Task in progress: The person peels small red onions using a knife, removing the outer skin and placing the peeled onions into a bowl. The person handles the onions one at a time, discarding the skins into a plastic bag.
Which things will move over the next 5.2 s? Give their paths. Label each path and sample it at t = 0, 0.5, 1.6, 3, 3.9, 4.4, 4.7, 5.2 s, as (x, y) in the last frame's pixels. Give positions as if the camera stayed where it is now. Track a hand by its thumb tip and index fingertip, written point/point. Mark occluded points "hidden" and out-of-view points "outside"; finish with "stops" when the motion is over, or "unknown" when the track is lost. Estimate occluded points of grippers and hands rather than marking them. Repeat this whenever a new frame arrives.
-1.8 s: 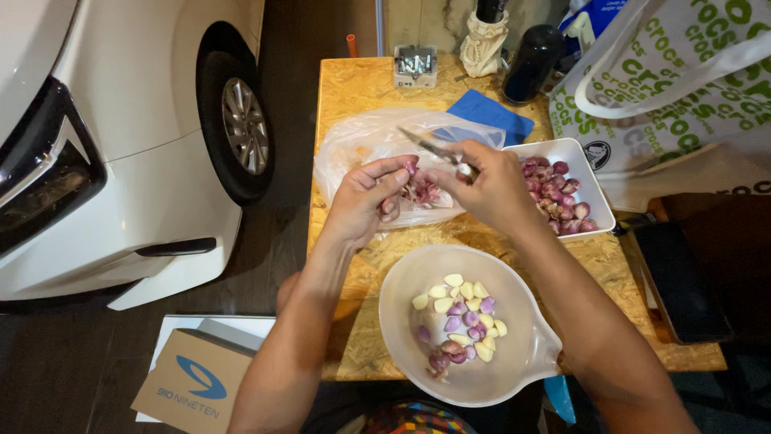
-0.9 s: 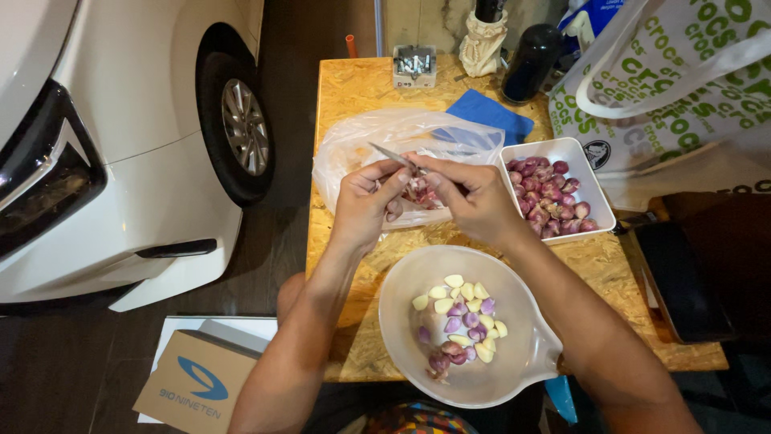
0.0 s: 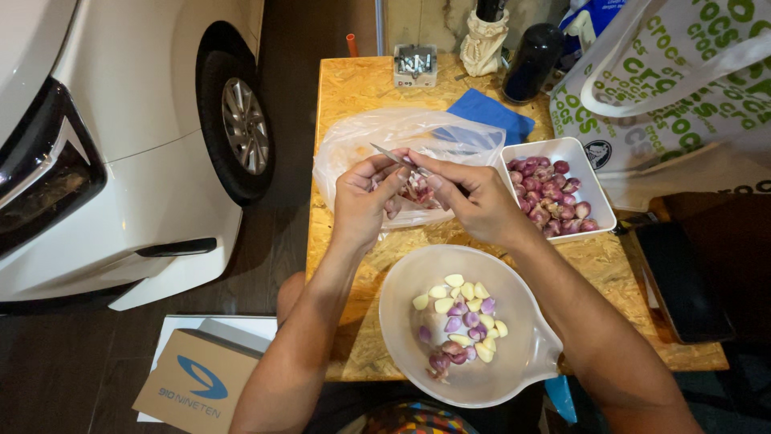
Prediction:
small paring knife: (407, 164) (415, 155) (405, 174) (420, 155) (439, 155) (431, 160) (444, 148) (433, 164)
small red onion: (407, 160) (411, 163) (404, 169) (409, 166) (397, 165) (444, 278) (456, 297) (456, 297)
small red onion: hidden hidden hidden hidden hidden hidden (380, 186) (408, 174)
left hand: (404, 173)/(406, 157) (408, 175)/(411, 158) (408, 181)/(407, 168) (405, 173)/(409, 161) (387, 167)/(398, 159) (429, 260)/(441, 221) (369, 174)/(380, 161) (415, 183)/(397, 148)
right hand: (429, 180)/(413, 153) (440, 172)/(422, 159) (434, 191)/(416, 160) (444, 171)/(422, 161) (463, 168)/(445, 173) (433, 179)/(449, 180) (439, 171)/(445, 154) (428, 184)/(424, 163)

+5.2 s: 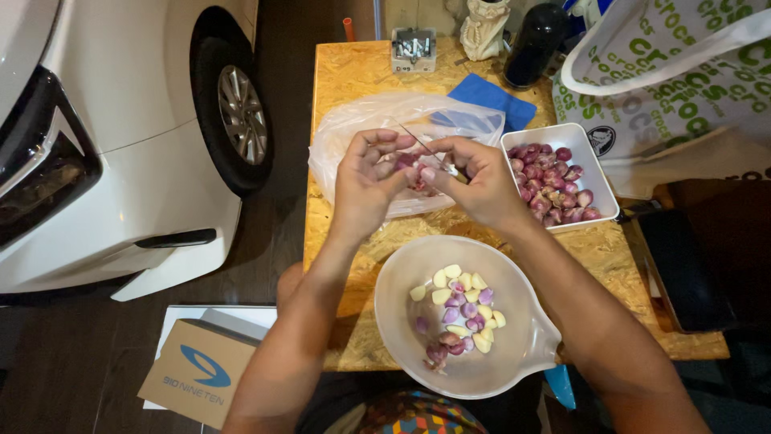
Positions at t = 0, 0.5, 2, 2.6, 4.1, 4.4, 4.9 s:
small paring knife: (431, 152) (445, 140) (420, 151) (407, 156) (439, 138) (447, 142) (405, 159)
left hand: (413, 171)/(395, 136) (410, 164)/(415, 151) (407, 170)/(407, 147) (411, 173)/(415, 161) (397, 166)/(417, 152) (391, 158)/(407, 150) (382, 160)/(407, 158)
right hand: (426, 173)/(422, 151) (433, 165)/(429, 156) (439, 168)/(430, 132) (432, 171)/(416, 151) (456, 144)/(443, 169) (442, 159)/(444, 157) (434, 176)/(421, 140)

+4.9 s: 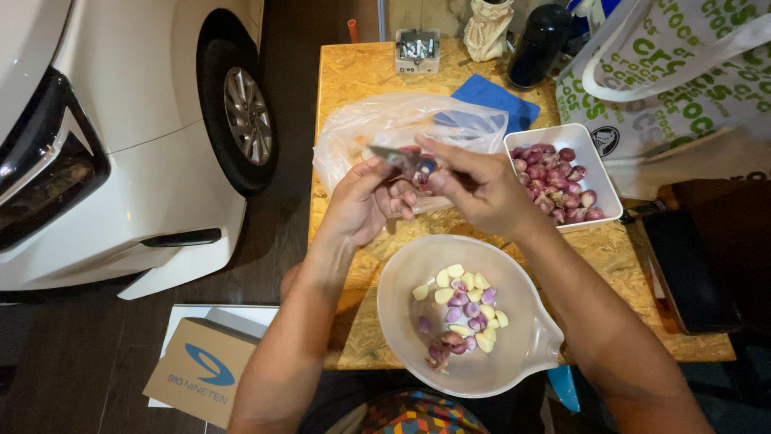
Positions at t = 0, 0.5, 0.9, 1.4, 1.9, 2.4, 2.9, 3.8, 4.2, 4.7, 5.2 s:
small paring knife: (407, 159) (400, 162) (401, 155) (416, 144) (404, 162) (414, 158) (415, 138) (417, 153) (414, 149) (413, 145) (403, 153)
left hand: (384, 161)/(409, 158) (389, 163)/(408, 169) (394, 164)/(411, 168) (403, 166)/(417, 156) (395, 163)/(410, 156) (407, 165)/(412, 156) (405, 165)/(414, 149) stops
right hand: (436, 176)/(423, 140) (429, 177)/(412, 146) (430, 168)/(418, 146) (443, 162)/(427, 149) (433, 179)/(419, 142) (431, 166)/(416, 146) (439, 156)/(421, 143) (432, 166)/(412, 145) (439, 163)/(416, 151) (437, 162)/(419, 150) (427, 172)/(409, 150)

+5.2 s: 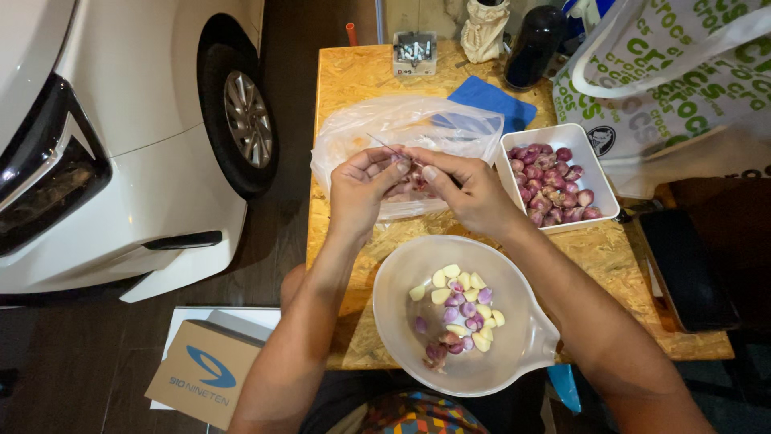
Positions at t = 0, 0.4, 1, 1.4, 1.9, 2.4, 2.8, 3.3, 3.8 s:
small paring knife: (402, 154) (426, 132) (402, 157) (411, 154) (405, 149) (404, 146) (417, 135) (437, 127) (405, 161)
small red onion: (401, 160) (397, 152) (401, 163) (404, 160) (400, 156) (395, 153) (393, 155) (384, 151) (395, 155)
left hand: (400, 164)/(400, 152) (396, 161)/(400, 145) (402, 173)/(393, 160) (404, 169)/(398, 156) (398, 156)/(396, 151) (391, 158)/(387, 139) (387, 164)/(388, 138) (371, 150)/(385, 138) (381, 152)/(393, 140)
right hand: (427, 173)/(408, 151) (450, 151)/(428, 138) (428, 174)/(407, 149) (430, 166)/(412, 150) (431, 166)/(412, 150) (428, 164)/(408, 149) (438, 152)/(416, 138) (455, 144)/(435, 124) (429, 177)/(415, 139)

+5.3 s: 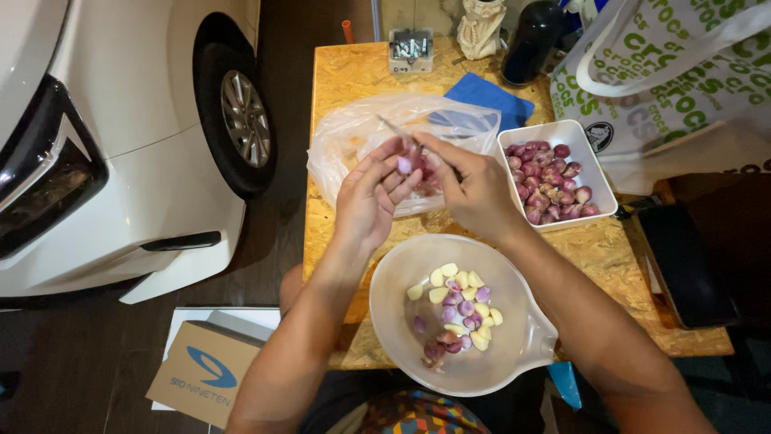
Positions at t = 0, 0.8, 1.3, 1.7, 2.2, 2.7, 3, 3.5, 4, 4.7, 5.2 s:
small paring knife: (407, 139) (443, 144) (432, 143) (446, 135) (435, 133) (419, 166) (411, 171) (455, 136) (444, 133) (402, 157) (405, 149)
small red onion: (405, 164) hidden hidden (423, 284) stops
small red onion: hidden hidden hidden (421, 146) (419, 153) (423, 176) (423, 185) (424, 267) (414, 162) (404, 155) (408, 156)
left hand: (390, 162)/(399, 141) (449, 340)/(459, 321) (464, 317)/(462, 293) (405, 148)/(427, 145) (418, 170)/(430, 156) (422, 180)/(424, 180) (422, 188)/(424, 187) (417, 278)/(428, 261) (410, 170)/(415, 158) (395, 160)/(409, 161) (405, 160)/(419, 160)
right hand: (436, 162)/(420, 135) (442, 159)/(448, 142) (437, 163)/(446, 141) (455, 156)/(444, 126) (423, 170)/(430, 152) (428, 183)/(436, 171) (427, 193)/(433, 177) (447, 172)/(437, 159) (425, 171)/(421, 152) (427, 176)/(411, 140) (430, 170)/(415, 142)

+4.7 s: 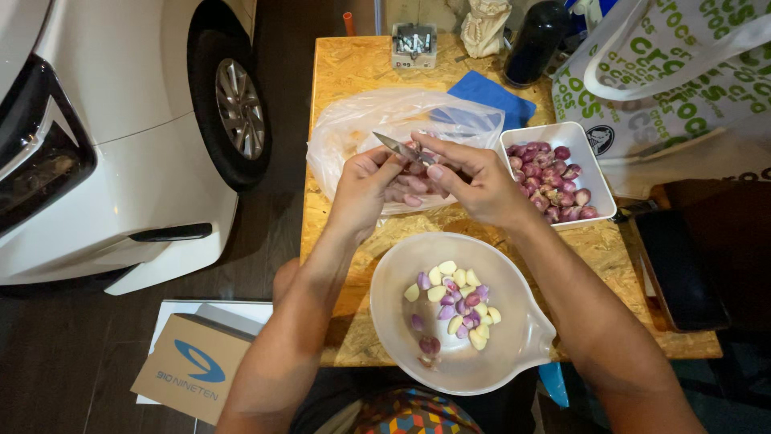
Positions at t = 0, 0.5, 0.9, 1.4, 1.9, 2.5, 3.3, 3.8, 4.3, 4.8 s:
small paring knife: (408, 152) (411, 144) (419, 139) (415, 138) (427, 137) (441, 142) (438, 138) (411, 144) (416, 135) (425, 125)
small red onion: (410, 151) (414, 152) (413, 155) (410, 151) (389, 155) (391, 158) (402, 145) (412, 144) (417, 140) (414, 135)
left hand: (401, 155)/(415, 156) (410, 155)/(424, 156) (405, 154)/(420, 153) (399, 149)/(408, 143) (398, 158)/(393, 134) (404, 162)/(412, 151) (392, 145)/(399, 136) (402, 146)/(415, 145) (414, 145)/(427, 127) (409, 143)/(422, 120)
right hand: (432, 172)/(417, 135) (435, 166)/(421, 138) (443, 154)/(423, 142) (437, 156)/(423, 141) (443, 151)/(426, 141) (430, 162)/(437, 159) (441, 152)/(430, 123) (433, 163)/(420, 136) (440, 156)/(425, 132) (452, 147)/(426, 131)

